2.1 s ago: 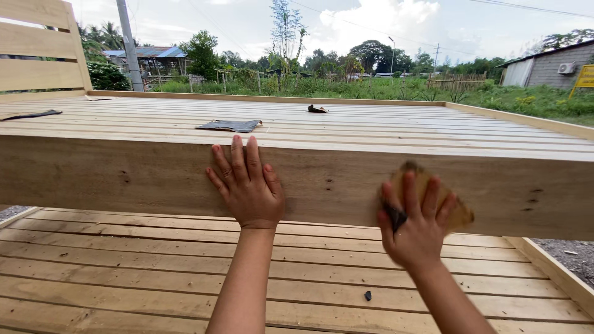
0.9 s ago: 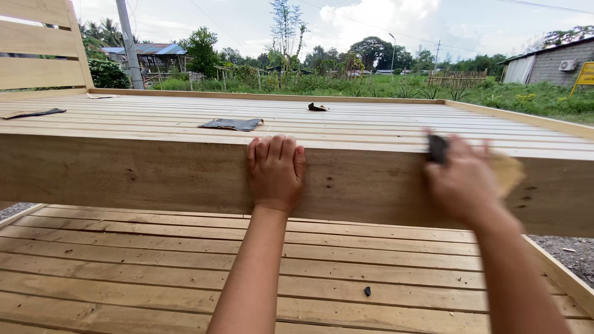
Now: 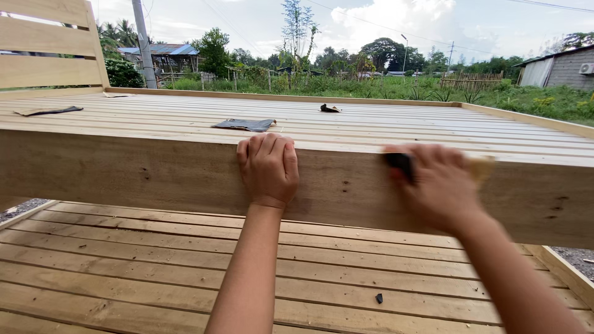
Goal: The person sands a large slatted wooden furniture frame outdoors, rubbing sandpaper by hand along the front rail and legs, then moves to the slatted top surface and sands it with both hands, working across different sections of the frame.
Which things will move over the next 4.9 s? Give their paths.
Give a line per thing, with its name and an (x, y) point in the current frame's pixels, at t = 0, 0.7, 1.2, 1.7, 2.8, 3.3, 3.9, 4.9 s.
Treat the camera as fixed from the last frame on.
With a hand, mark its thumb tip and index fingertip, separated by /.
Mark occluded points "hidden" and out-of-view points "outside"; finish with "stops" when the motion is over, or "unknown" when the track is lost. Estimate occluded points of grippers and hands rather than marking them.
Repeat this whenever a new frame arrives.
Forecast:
tan-backed black sandpaper sheet: (439, 170) (445, 174) (362, 167) (429, 197) (469, 247) (384, 249) (426, 258) (450, 251)
left hand: (288, 143)/(290, 147) (288, 143)/(292, 146) (286, 142)/(291, 146) (287, 163)/(294, 165) (268, 209)/(265, 218) (257, 217)/(245, 214) (260, 216)/(250, 215) (327, 230)/(310, 210)
right hand: (401, 175)/(412, 161) (416, 182)/(403, 146) (324, 172)/(324, 147) (382, 204)/(379, 174) (441, 265)/(406, 222) (337, 250)/(339, 231) (377, 280)/(368, 243) (407, 247)/(401, 230)

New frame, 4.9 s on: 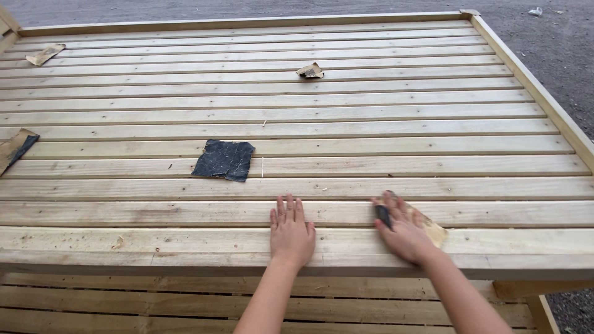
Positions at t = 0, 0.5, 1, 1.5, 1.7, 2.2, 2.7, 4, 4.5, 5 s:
tan-backed black sandpaper sheet: (411, 224) (492, 216) (421, 218) (353, 238) (439, 246) (386, 243) (351, 240) (336, 251) (376, 251) (417, 251)
left hand: (312, 221)/(297, 196) (429, 235)/(419, 204) (285, 203)/(265, 189) (287, 202)/(270, 186) (291, 200)/(273, 184) (304, 207)/(291, 188) (348, 230)/(346, 212) (322, 277)/(320, 268) (373, 267)/(368, 268) (434, 276)/(414, 274)
right hand: (378, 221)/(376, 198) (446, 213)/(452, 189) (406, 238)/(383, 224) (346, 263)/(326, 255) (427, 266)/(404, 262) (378, 270)/(355, 258) (334, 269)/(326, 258) (341, 275)/(330, 268) (379, 273)/(377, 269) (429, 274)/(418, 269)

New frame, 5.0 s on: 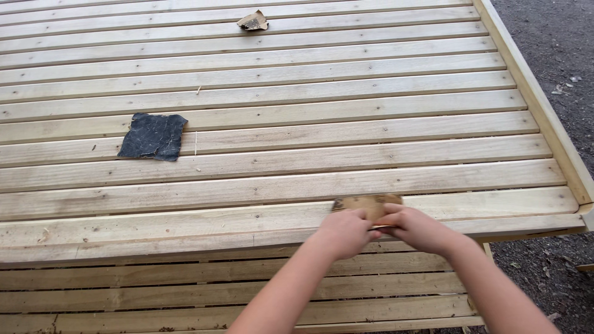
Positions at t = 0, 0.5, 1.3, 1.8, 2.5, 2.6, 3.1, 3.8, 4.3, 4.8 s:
tan-backed black sandpaper sheet: (368, 212) (270, 214) (286, 214) (397, 205) (277, 208) (320, 204) (362, 201) (384, 201) (276, 211) (370, 207)
left hand: (382, 235)/(366, 233) (274, 235)/(268, 231) (286, 233)/(286, 231) (402, 230)/(398, 208) (283, 231)/(280, 210) (327, 229)/(324, 207) (368, 228)/(363, 204) (395, 230)/(387, 203) (280, 237)/(281, 219) (380, 233)/(374, 224)
right hand: (378, 233)/(369, 228) (273, 236)/(276, 233) (291, 235)/(287, 231) (404, 229)/(391, 214) (286, 232)/(276, 218) (333, 228)/(321, 218) (375, 230)/(359, 215) (395, 231)/(379, 212) (285, 244)/(274, 229) (387, 226)/(373, 217)

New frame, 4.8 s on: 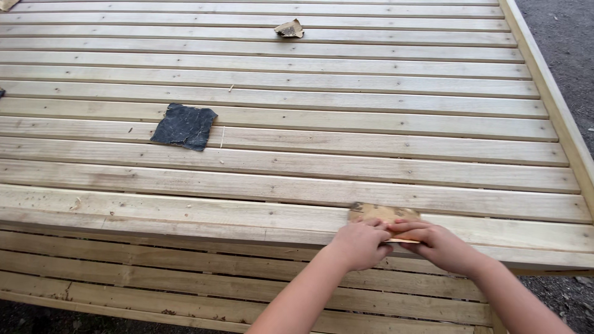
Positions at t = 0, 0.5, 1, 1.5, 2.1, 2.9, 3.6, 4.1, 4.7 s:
tan-backed black sandpaper sheet: (384, 223) (277, 214) (406, 226) (268, 212) (379, 227) (391, 233) (398, 235) (284, 224) (425, 236)
left hand: (392, 250)/(386, 241) (274, 233)/(277, 227) (410, 249)/(403, 250) (254, 227)/(259, 223) (374, 251)/(379, 240) (386, 249)/(388, 241) (401, 254)/(389, 245) (277, 241)/(271, 236) (431, 255)/(421, 245)
right hand: (400, 244)/(386, 234) (277, 237)/(277, 234) (419, 247)/(410, 243) (263, 234)/(261, 228) (387, 258)/(382, 234) (400, 251)/(391, 237) (400, 252)/(394, 244) (279, 241)/(282, 234) (432, 255)/(421, 240)

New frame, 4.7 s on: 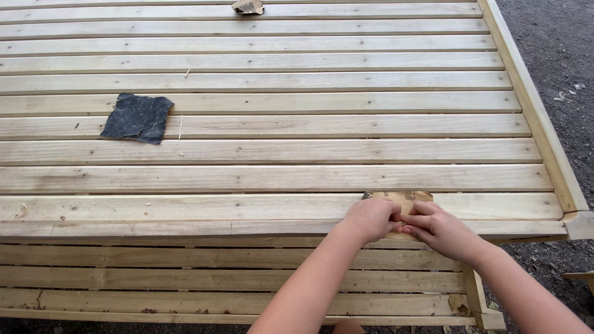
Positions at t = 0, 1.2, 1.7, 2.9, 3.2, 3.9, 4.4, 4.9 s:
tan-backed black sandpaper sheet: (397, 212) (362, 204) (261, 196) (330, 197) (387, 196) (291, 196) (379, 197) (254, 197)
left hand: (403, 230)/(394, 222) (368, 241)/(358, 198) (272, 231)/(257, 192) (340, 231)/(323, 200) (393, 232)/(379, 203) (297, 228)/(286, 212) (383, 232)/(370, 210) (258, 221)/(252, 210)
right hand: (403, 231)/(393, 217) (365, 242)/(354, 196) (262, 240)/(261, 194) (333, 239)/(327, 194) (386, 240)/(380, 193) (287, 240)/(288, 196) (368, 241)/(370, 194) (241, 243)/(250, 198)

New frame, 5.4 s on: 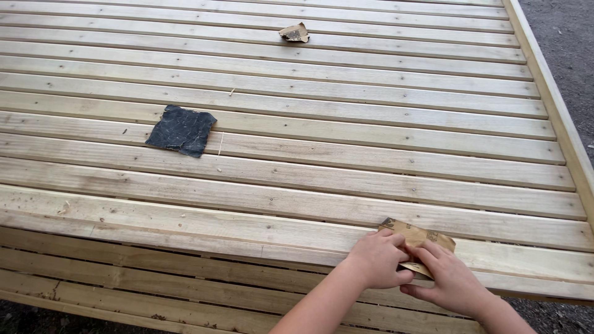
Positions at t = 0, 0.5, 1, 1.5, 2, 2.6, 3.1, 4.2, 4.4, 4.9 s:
tan-backed black sandpaper sheet: (414, 247) (299, 232) (419, 247) (271, 227) (402, 245) (268, 226) (422, 241) (371, 196) (370, 215) (383, 210)
left hand: (410, 277)/(404, 262) (292, 238)/(291, 233) (420, 261)/(408, 257) (264, 243)/(261, 237) (406, 282)/(397, 248) (254, 250)/(263, 231) (421, 271)/(418, 240) (387, 219)/(376, 183) (386, 239)/(376, 205) (393, 234)/(397, 192)
right hand: (404, 290)/(405, 247) (280, 269)/(290, 234) (407, 280)/(416, 249) (253, 267)/(266, 230) (406, 280)/(409, 248) (254, 270)/(266, 232) (408, 282)/(424, 249) (361, 249)/(380, 191) (377, 254)/(385, 211) (368, 217)/(382, 189)

